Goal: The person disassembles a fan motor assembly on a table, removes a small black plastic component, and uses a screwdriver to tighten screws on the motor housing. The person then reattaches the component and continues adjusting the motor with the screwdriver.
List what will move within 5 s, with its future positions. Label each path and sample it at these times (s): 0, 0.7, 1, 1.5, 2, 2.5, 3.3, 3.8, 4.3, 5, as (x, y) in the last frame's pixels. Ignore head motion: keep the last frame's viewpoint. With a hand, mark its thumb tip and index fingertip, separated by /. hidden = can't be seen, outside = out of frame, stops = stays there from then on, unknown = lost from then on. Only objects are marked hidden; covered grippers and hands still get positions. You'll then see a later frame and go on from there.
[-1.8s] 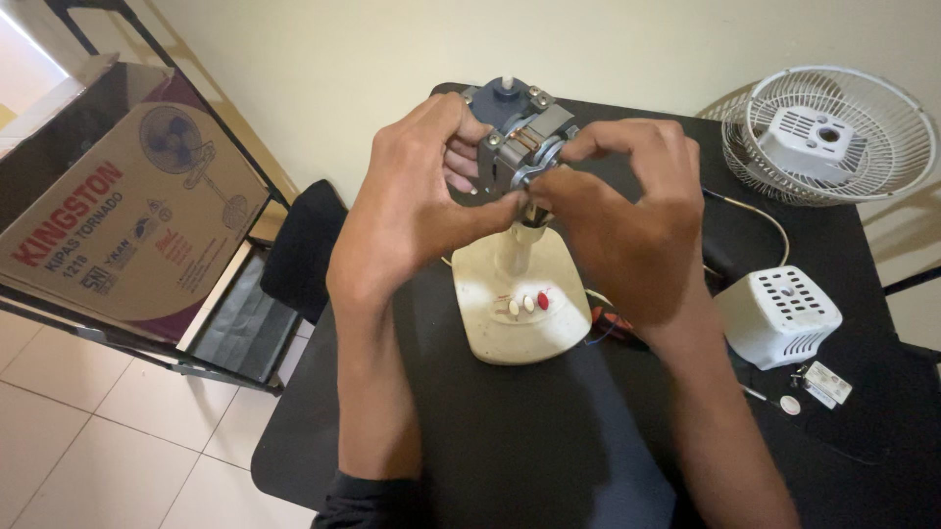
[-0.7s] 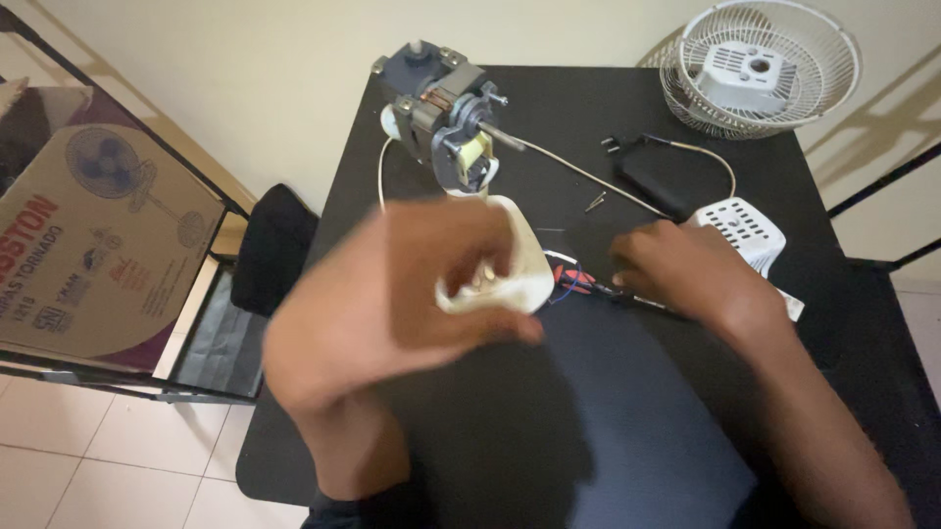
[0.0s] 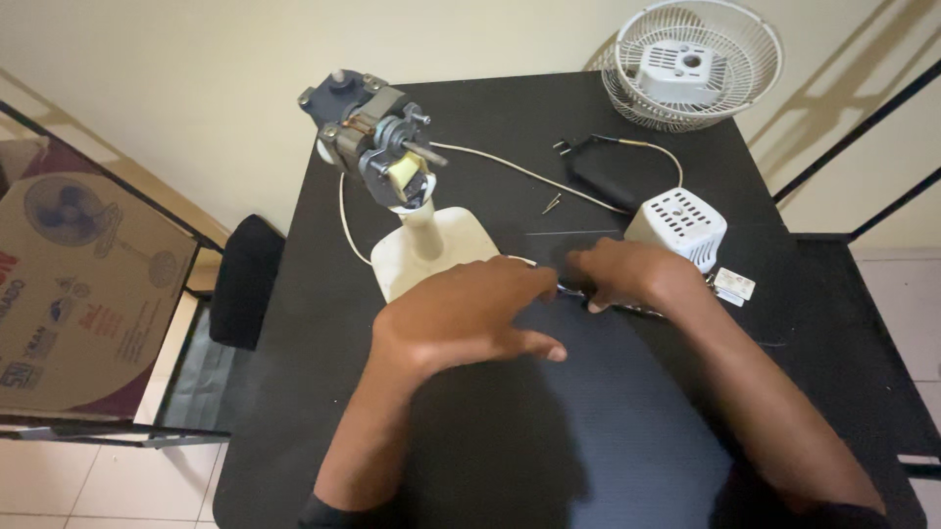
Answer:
white table fan with exposed motor: (415, 210) (415, 210) (415, 210) (415, 210) (415, 210) (404, 219) (406, 206) (409, 233) (404, 229) (404, 227)
screwdriver with black and red handle: (591, 295) (639, 291) (653, 279) (630, 255) (576, 301) (613, 299) (631, 283) (627, 271) (618, 284) (610, 268)
left hand: (558, 358)/(544, 299) (573, 337)/(566, 252) (583, 330)/(589, 209) (550, 277)/(532, 274) (494, 265)/(473, 248) (399, 123)/(273, 9) (405, 127)/(323, 30) (424, 165)/(310, 32) (411, 160)/(337, 57) (409, 157)/(336, 54)
right hand: (594, 309)/(578, 273) (636, 305)/(610, 278) (643, 299)/(614, 261) (667, 260)/(633, 184) (629, 288)/(624, 215) (657, 230)/(666, 170) (668, 201)/(674, 152) (670, 210)/(688, 165) (664, 213)/(675, 169) (664, 210)/(676, 164)

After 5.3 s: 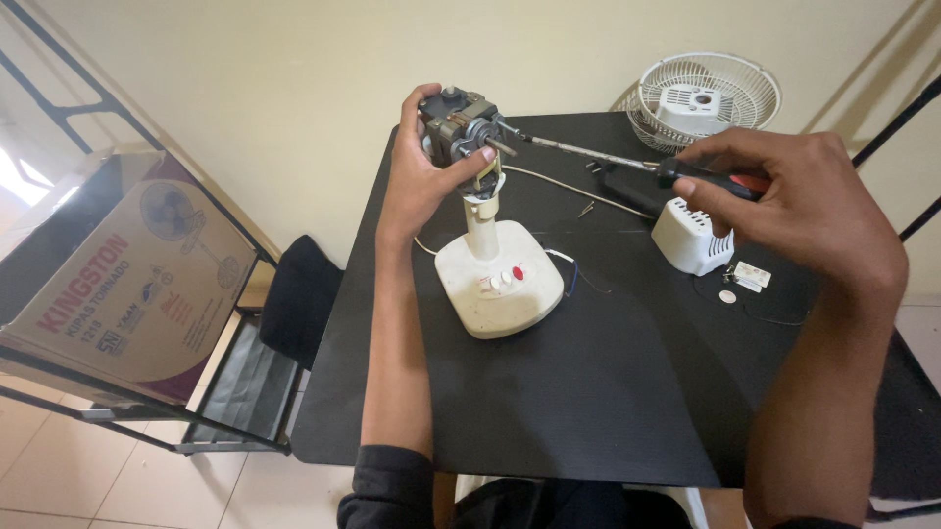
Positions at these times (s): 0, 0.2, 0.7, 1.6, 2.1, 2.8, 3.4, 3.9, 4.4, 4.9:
right hand: (684, 188)/(692, 160) (683, 187)/(693, 161) (691, 167)/(692, 161) (690, 162)/(689, 169) (679, 159)/(675, 165) (681, 158)/(675, 165) (671, 162)/(670, 162) (643, 198)/(680, 160) (644, 201)/(682, 158) (654, 208)/(684, 144)

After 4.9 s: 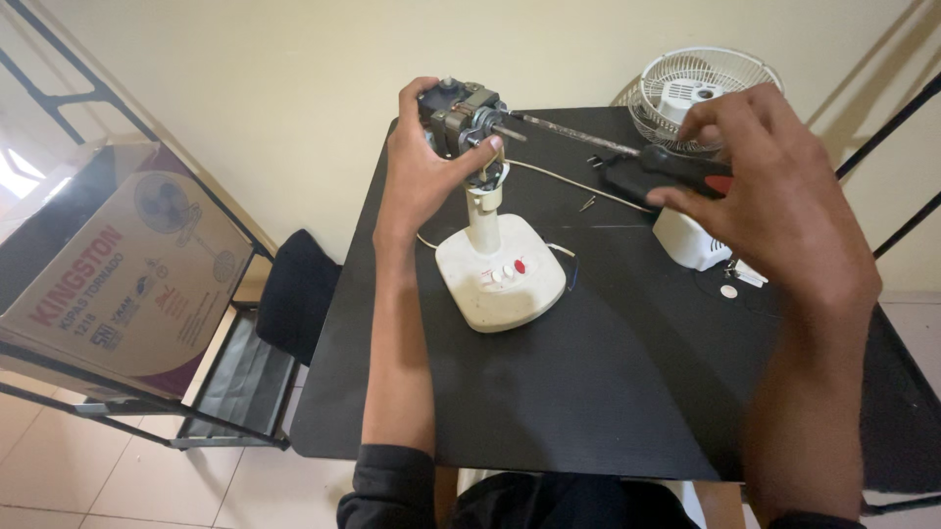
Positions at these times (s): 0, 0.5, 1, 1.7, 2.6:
white table fan with exposed motor: (482, 198) (484, 198) (483, 198) (487, 203) (491, 222)
screwdriver with black and red handle: (638, 153) (643, 134) (643, 142) (651, 157) (673, 171)
left hand: (500, 145)/(438, 79) (499, 145)/(440, 78) (498, 145)/(435, 76) (503, 152)/(442, 91) (513, 179)/(443, 114)
right hand: (657, 199)/(688, 134) (665, 163)/(698, 116) (664, 169)/(698, 138) (668, 192)/(698, 153) (682, 212)/(723, 160)

